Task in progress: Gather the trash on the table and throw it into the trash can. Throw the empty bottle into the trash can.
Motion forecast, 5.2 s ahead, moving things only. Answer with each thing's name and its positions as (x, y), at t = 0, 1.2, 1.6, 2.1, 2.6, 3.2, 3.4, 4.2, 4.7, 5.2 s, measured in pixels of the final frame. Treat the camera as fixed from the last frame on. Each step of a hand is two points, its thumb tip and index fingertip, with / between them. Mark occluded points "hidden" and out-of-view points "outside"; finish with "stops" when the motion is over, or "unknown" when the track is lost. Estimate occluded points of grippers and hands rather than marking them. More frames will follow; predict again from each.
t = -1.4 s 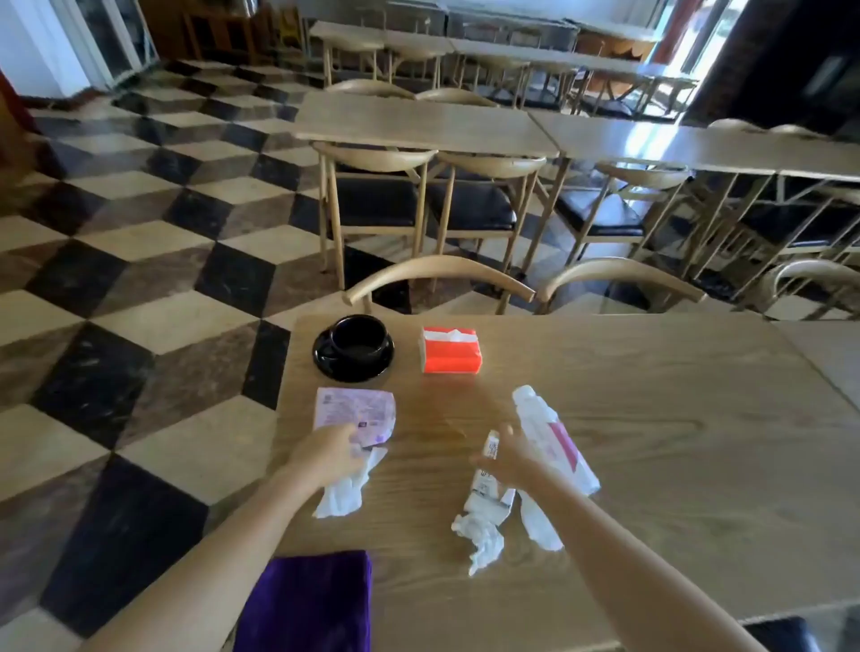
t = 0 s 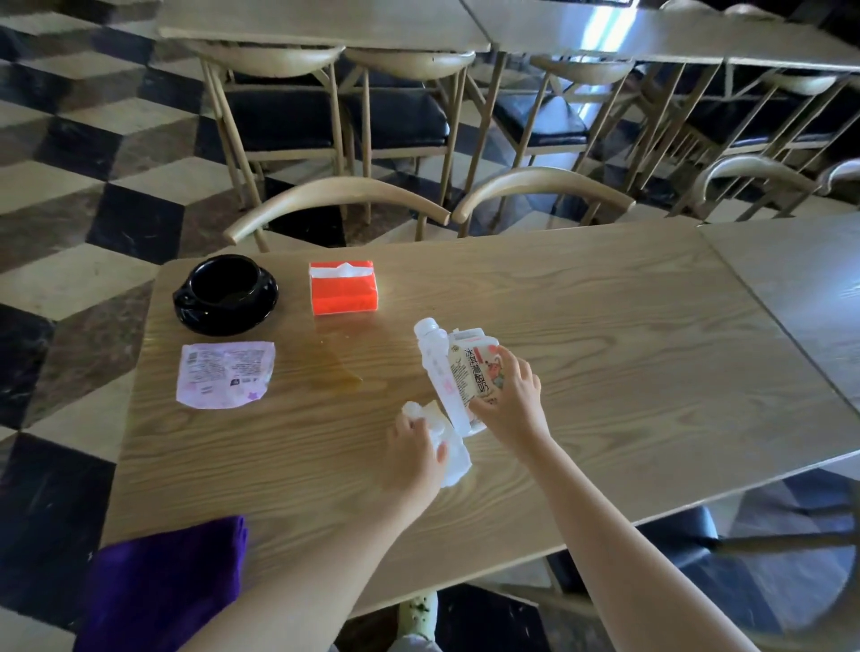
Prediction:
crumpled white tissues: (441, 441) (219, 378) (223, 372) (224, 374) (207, 365) outside outside hidden hidden hidden
lilac plastic wrapper: (226, 374) (226, 374) (219, 383) (211, 387) (185, 390) outside outside hidden hidden hidden
small drink carton: (476, 371) (258, 341) (250, 355) (240, 365) (224, 369) outside (50, 481) (158, 513) (94, 546) hidden
left hand: (439, 440)/(422, 427) (189, 387)/(223, 330) (198, 381)/(212, 343) (190, 381)/(205, 353) (179, 376)/(185, 351) outside outside (163, 539)/(154, 517) (56, 528)/(55, 497) (96, 401)/(80, 373)
right hand: (473, 400)/(494, 346) (276, 366)/(278, 318) (260, 381)/(278, 333) (253, 393)/(265, 339) (233, 396)/(247, 337) outside/(2, 414) (50, 494)/(73, 451) (164, 493)/(184, 461) (68, 500)/(87, 454) (121, 415)/(126, 370)

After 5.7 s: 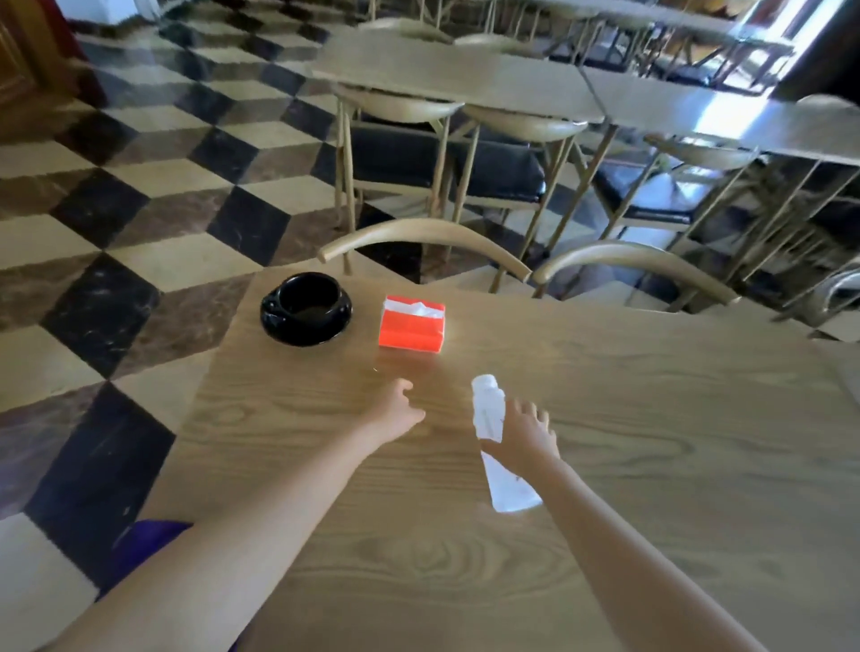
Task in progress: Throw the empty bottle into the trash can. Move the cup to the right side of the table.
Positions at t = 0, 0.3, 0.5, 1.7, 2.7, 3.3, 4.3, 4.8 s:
white plastic bottle: (500, 446) (510, 439) (497, 421) (91, 458) (158, 506) hidden hidden hidden
purple rag: (142, 547) (142, 547) (142, 547) (142, 547) (142, 547) (165, 611) (267, 457) (267, 457)
left hand: (422, 412)/(411, 385) (492, 428)/(465, 408) (497, 404)/(489, 405) (137, 479)/(120, 440) (139, 467)/(139, 444) (159, 548)/(158, 512) (256, 359)/(246, 336) (278, 308)/(275, 292)
right hand: (481, 438)/(508, 402) (489, 452)/(513, 433) (474, 439)/(495, 420) (106, 449)/(124, 418) (141, 450)/(141, 416) (220, 553)/(229, 509) (326, 383)/(330, 366) (341, 319)/(352, 318)

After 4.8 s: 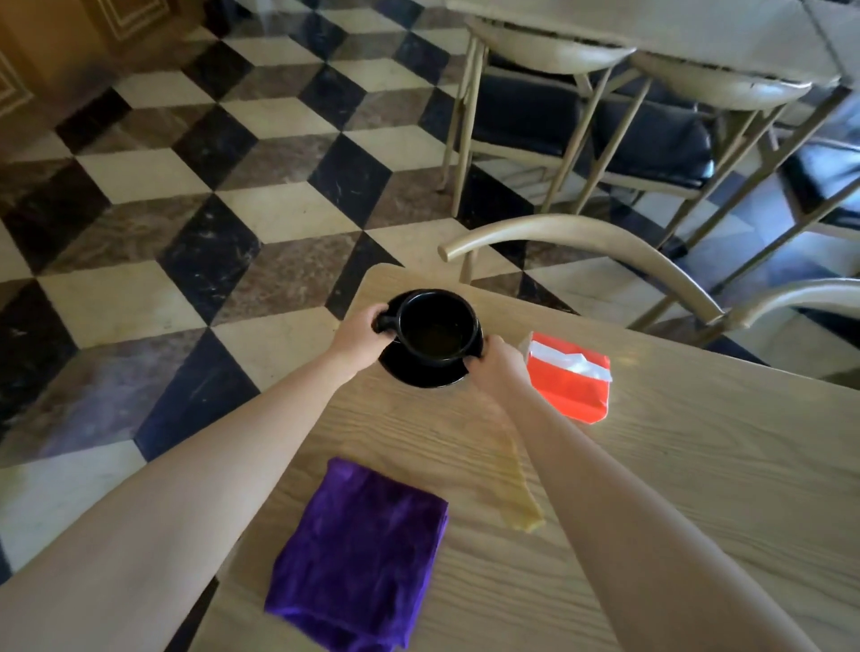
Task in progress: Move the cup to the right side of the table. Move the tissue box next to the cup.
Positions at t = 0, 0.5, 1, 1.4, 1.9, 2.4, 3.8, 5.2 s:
black cup with saucer: (430, 335) (431, 338) (482, 342) (662, 441) (812, 540) stops
orange tissue box: (568, 378) (568, 378) (568, 378) (568, 378) (568, 378) (568, 378) (572, 379) outside
left hand: (395, 331)/(392, 305) (395, 326)/(396, 305) (439, 319)/(445, 312) (611, 411)/(611, 409) (739, 522)/(742, 481) (751, 530)/(750, 480) (536, 404)/(561, 332) outside/(826, 615)
right hand: (470, 357)/(480, 353) (479, 371)/(463, 351) (537, 384)/(518, 364) (719, 492)/(695, 457) outside/(839, 555) (859, 579)/(842, 536) (595, 400)/(588, 401) outside

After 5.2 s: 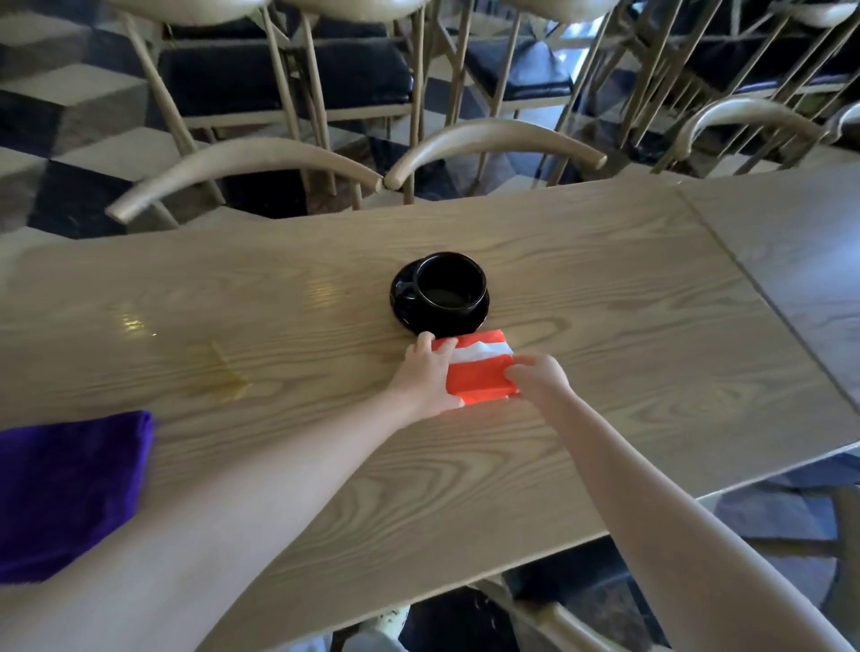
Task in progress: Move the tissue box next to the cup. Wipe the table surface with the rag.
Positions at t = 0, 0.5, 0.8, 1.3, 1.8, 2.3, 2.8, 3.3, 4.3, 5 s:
purple rag: (67, 491) (67, 491) (67, 491) (27, 509) (127, 425) (174, 359) (178, 338) (160, 301) (200, 246) (72, 274)
left hand: (464, 402)/(451, 336) (333, 362)/(336, 316) (155, 383)/(165, 344) (26, 456)/(29, 436) (134, 377)/(144, 360) (94, 317)/(82, 290) (84, 320)/(70, 293) (82, 318)/(69, 291) (83, 320)/(65, 291) (53, 403)/(37, 369)
right hand: (513, 380)/(494, 375) (447, 281)/(450, 258) (282, 316)/(290, 298) (98, 445)/(110, 417) (212, 375)/(218, 367) (152, 390)/(173, 336) (149, 360)/(163, 320) (146, 319)/(151, 291) (184, 243)/(202, 224) (62, 291)/(68, 267)

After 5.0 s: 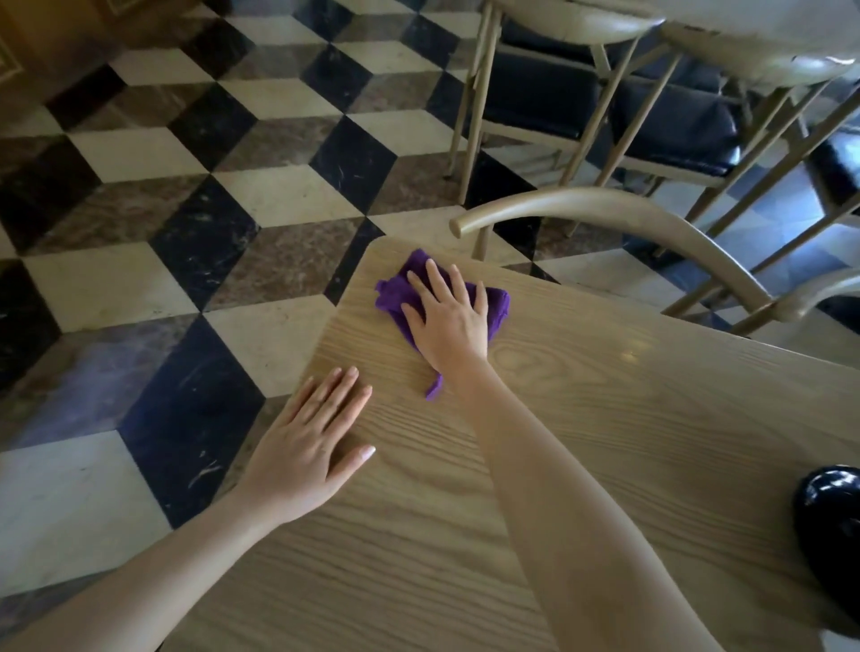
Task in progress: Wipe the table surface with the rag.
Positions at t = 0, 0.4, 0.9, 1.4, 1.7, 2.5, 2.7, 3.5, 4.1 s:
purple rag: (441, 304) (675, 406) (411, 327) (481, 380) (671, 471) (366, 422) (369, 440) (599, 584) (334, 522)
left hand: (370, 442)/(361, 385) (368, 442)/(356, 384) (357, 469)/(350, 402) (322, 552)/(300, 478) (323, 566)/(301, 474) outside/(248, 574) outside/(244, 577) outside/(241, 578) outside/(198, 638)
right hand: (406, 304)/(413, 275) (642, 382)/(660, 361) (362, 325)/(377, 296) (443, 404)/(449, 367) (644, 486)/(654, 453) (288, 462)/(312, 415) (299, 500)/(313, 446) (538, 604)/(568, 564) (234, 624)/(257, 552)

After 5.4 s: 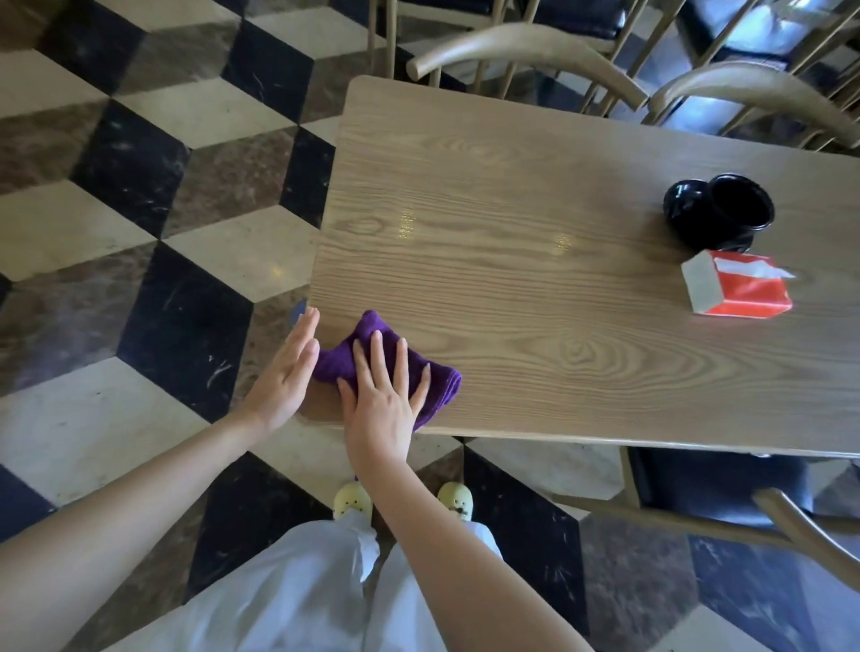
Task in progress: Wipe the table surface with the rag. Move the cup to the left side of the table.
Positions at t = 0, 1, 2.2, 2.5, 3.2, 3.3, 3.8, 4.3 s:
black cup with saucer: (719, 212) (719, 212) (719, 212) (719, 212) (709, 221) (708, 222) (666, 196) (504, 142)
purple rag: (386, 370) (349, 383) (358, 366) stops
left hand: (317, 345)/(318, 308) (312, 365)/(311, 357) (436, 255)/(430, 237) (576, 214)/(564, 195) (694, 214)/(679, 199) (690, 206)/(678, 204) (640, 181)/(632, 183) (469, 124)/(471, 125)
right hand: (342, 374)/(358, 338) (384, 360)/(382, 338) (504, 290)/(512, 268) (669, 239)/(660, 238) (751, 241)/(737, 243) (742, 245)/(729, 246) (705, 217)/(694, 214) (546, 166)/(537, 158)

